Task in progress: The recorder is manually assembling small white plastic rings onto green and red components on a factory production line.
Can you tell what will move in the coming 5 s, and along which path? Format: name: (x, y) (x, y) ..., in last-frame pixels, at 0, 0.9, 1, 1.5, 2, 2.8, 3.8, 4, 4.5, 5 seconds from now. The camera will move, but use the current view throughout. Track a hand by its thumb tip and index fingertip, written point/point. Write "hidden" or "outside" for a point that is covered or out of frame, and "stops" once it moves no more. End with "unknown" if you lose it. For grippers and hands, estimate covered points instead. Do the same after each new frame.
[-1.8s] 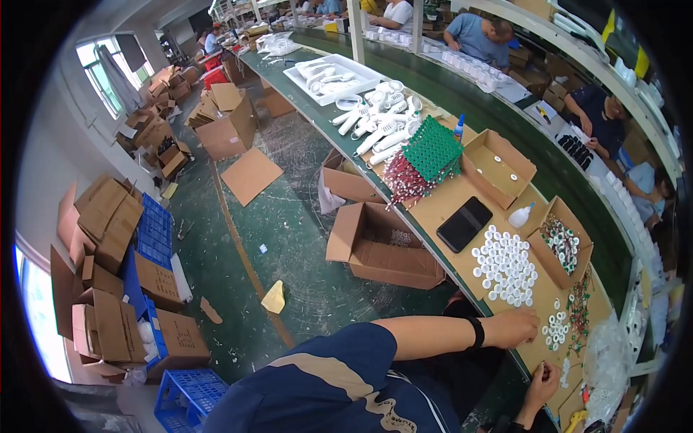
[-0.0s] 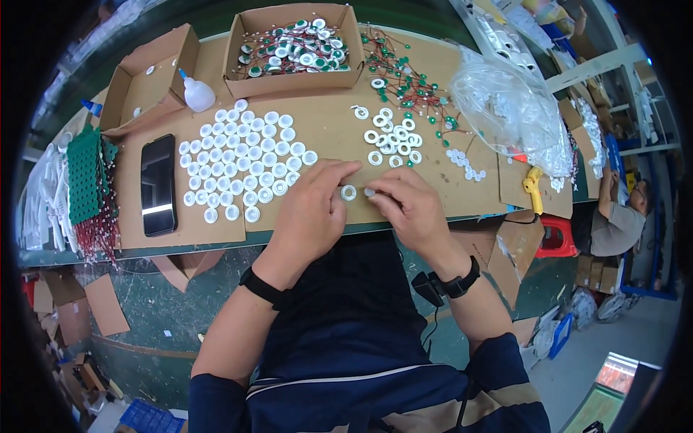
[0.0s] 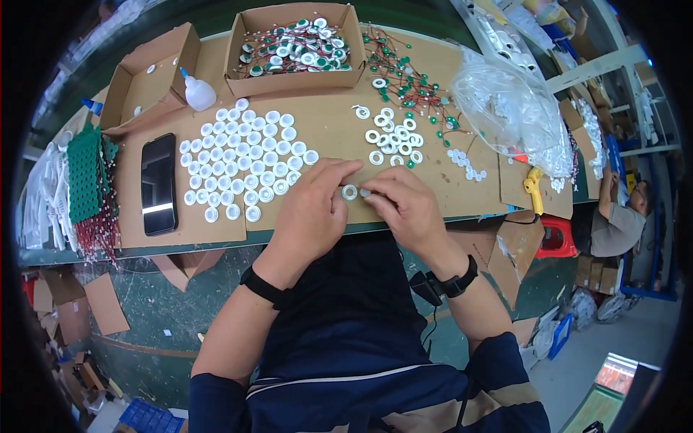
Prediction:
white plastic ring: (349, 192) hidden hidden hidden hidden (307, 168) stops
white plastic ring: (376, 157) (376, 157) (376, 157) (376, 157) (376, 157) hidden (354, 193) stops
small translucent cap: hidden hidden hidden hidden hidden hidden (411, 189) (376, 190) (353, 193) (354, 193)
left hand: (333, 198)/(355, 168) (341, 201)/(365, 164) (340, 202)/(364, 165) (340, 204)/(357, 183) (338, 179)/(351, 161) (348, 202)/(360, 190) (345, 201)/(363, 173) (341, 200)/(362, 168) (344, 200)/(364, 165) (344, 200)/(365, 162)
right hand: (371, 197)/(365, 185) (357, 198)/(352, 185) (356, 198)/(349, 185) (384, 188)/(383, 177) (446, 171)/(449, 162) (428, 148)/(429, 140) (412, 196)/(411, 182) (378, 197)/(378, 185) (359, 199)/(359, 189) (359, 200)/(362, 189)

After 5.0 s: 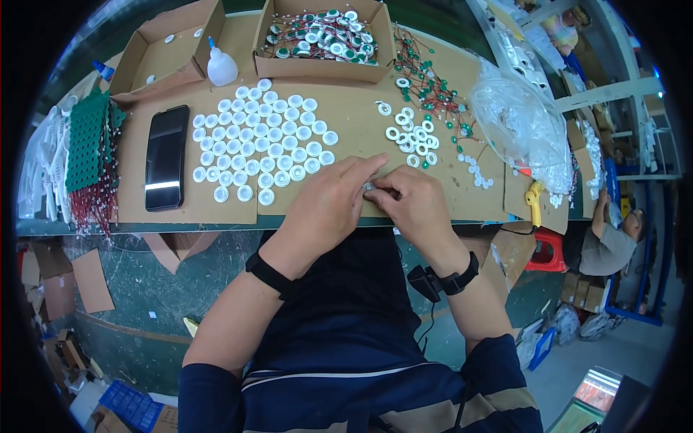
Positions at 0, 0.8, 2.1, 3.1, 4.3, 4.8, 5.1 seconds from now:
white plastic ring: (413, 160) (413, 160) hidden (380, 186) (373, 184) (371, 184) (386, 192)
small translucent cap: hidden hidden hidden (412, 192) (371, 184) (370, 184) hidden
left hand: (358, 193)/(384, 158) (354, 188)/(362, 177) (369, 191)/(378, 183) (365, 196)/(386, 167) (366, 191)/(385, 162) (365, 191)/(384, 164) (377, 196)/(394, 175)
right hand: (372, 194)/(375, 184) (453, 166)/(455, 160) (415, 199)/(419, 189) (412, 197)/(414, 185) (384, 211)/(378, 179) (379, 215)/(379, 181) (390, 197)/(387, 181)

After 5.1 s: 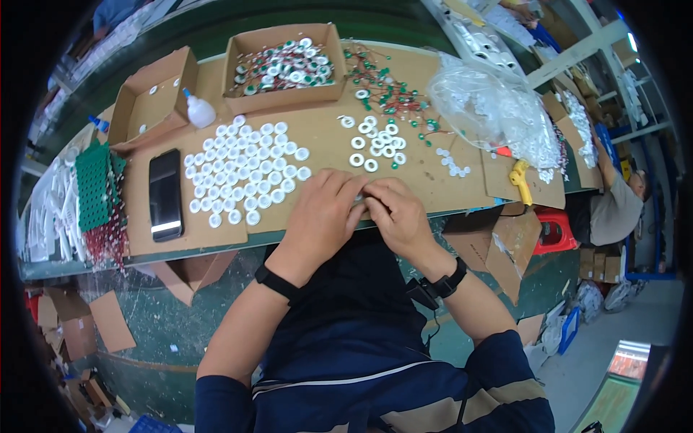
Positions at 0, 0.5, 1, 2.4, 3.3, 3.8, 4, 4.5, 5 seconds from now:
white plastic ring: (360, 198) hidden hidden (310, 174) stops
white plastic ring: (356, 159) (356, 159) hidden (359, 196) (357, 198) (358, 199) (359, 199) (357, 195) hidden
small translucent cap: hidden hidden hidden (412, 189) (359, 197) (359, 199) (360, 199) (357, 195) hidden
left hand: (353, 203)/(364, 181) (323, 185)/(328, 171) (348, 174)/(352, 166) (355, 207)/(362, 186) (351, 206)/(363, 174) (350, 206)/(362, 174) (350, 205)/(362, 174) (350, 205)/(363, 175) (314, 190)/(322, 178)
right hand: (367, 202)/(361, 188) (440, 169)/(441, 160) (430, 174)/(432, 169) (413, 195)/(409, 183) (368, 202)/(361, 189) (369, 204)/(358, 191) (371, 203)/(358, 191) (366, 196)/(359, 183) (448, 168)/(449, 159)

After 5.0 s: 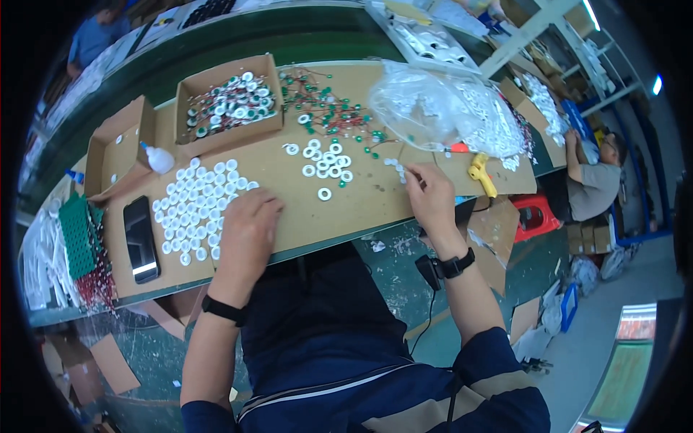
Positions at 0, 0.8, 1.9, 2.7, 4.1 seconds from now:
white plastic ring: (324, 194) (326, 202) (310, 211) (312, 212) (313, 216)
small translucent cap: hidden (359, 202) (321, 208) (320, 212) (321, 216)
left hand: (275, 218)/(281, 206) (325, 210)/(327, 196) (311, 222)/(315, 192) (310, 221)/(318, 187) (312, 222)/(320, 192)
right hand: (405, 177)/(405, 168) (363, 206)/(362, 196) (326, 214)/(322, 201) (324, 217)/(322, 206) (327, 221)/(326, 212)

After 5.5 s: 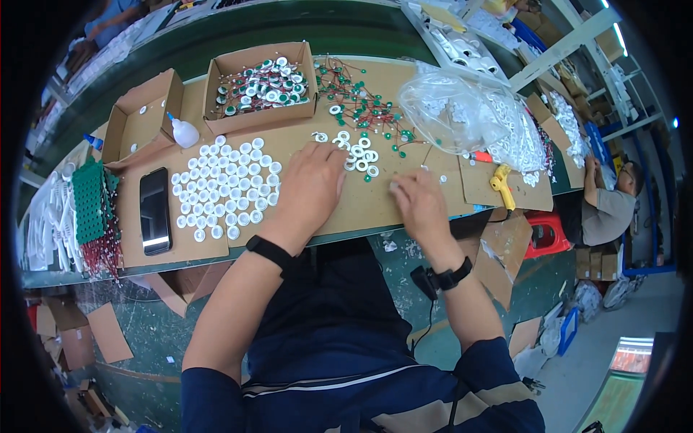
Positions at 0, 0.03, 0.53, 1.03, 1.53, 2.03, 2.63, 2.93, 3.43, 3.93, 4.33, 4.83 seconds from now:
small translucent cap: (393, 186) (387, 191) (383, 206) (355, 208) (328, 210) (326, 210) hidden hidden hidden hidden hidden hidden
left hand: (336, 175)/(342, 159) (338, 173)/(343, 158) (327, 215)/(336, 199) (323, 220)/(333, 192) (321, 220)/(330, 187) (321, 219)/(328, 187) (320, 218)/(327, 188) (324, 215)/(333, 200) (304, 201)/(309, 188) (343, 188)/(348, 170) (332, 187)/(330, 178) (318, 209)/(321, 199)
right hand: (398, 188)/(399, 174) (391, 196)/(391, 182) (384, 214)/(382, 199) (360, 214)/(358, 203) (336, 214)/(329, 203) (337, 214)/(328, 203) (341, 221)/(326, 204) (352, 217)/(344, 203) (430, 187)/(432, 177) (390, 206)/(392, 199) (370, 202)/(375, 201) (370, 199)/(374, 198)

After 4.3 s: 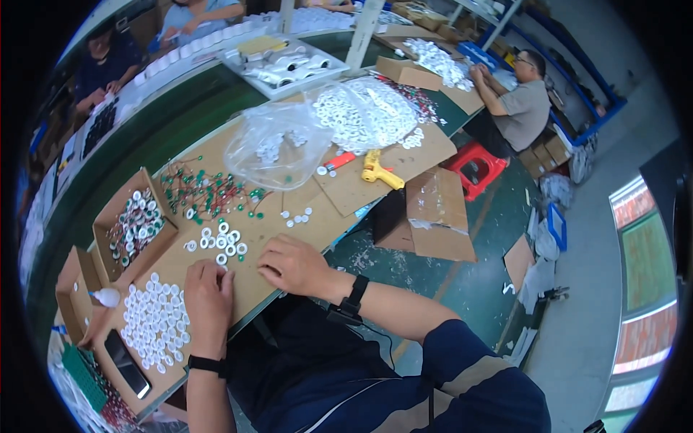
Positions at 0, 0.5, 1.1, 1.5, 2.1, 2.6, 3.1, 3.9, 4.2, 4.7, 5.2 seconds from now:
left hand: (227, 276)/(220, 271) (227, 300)/(224, 292) stops

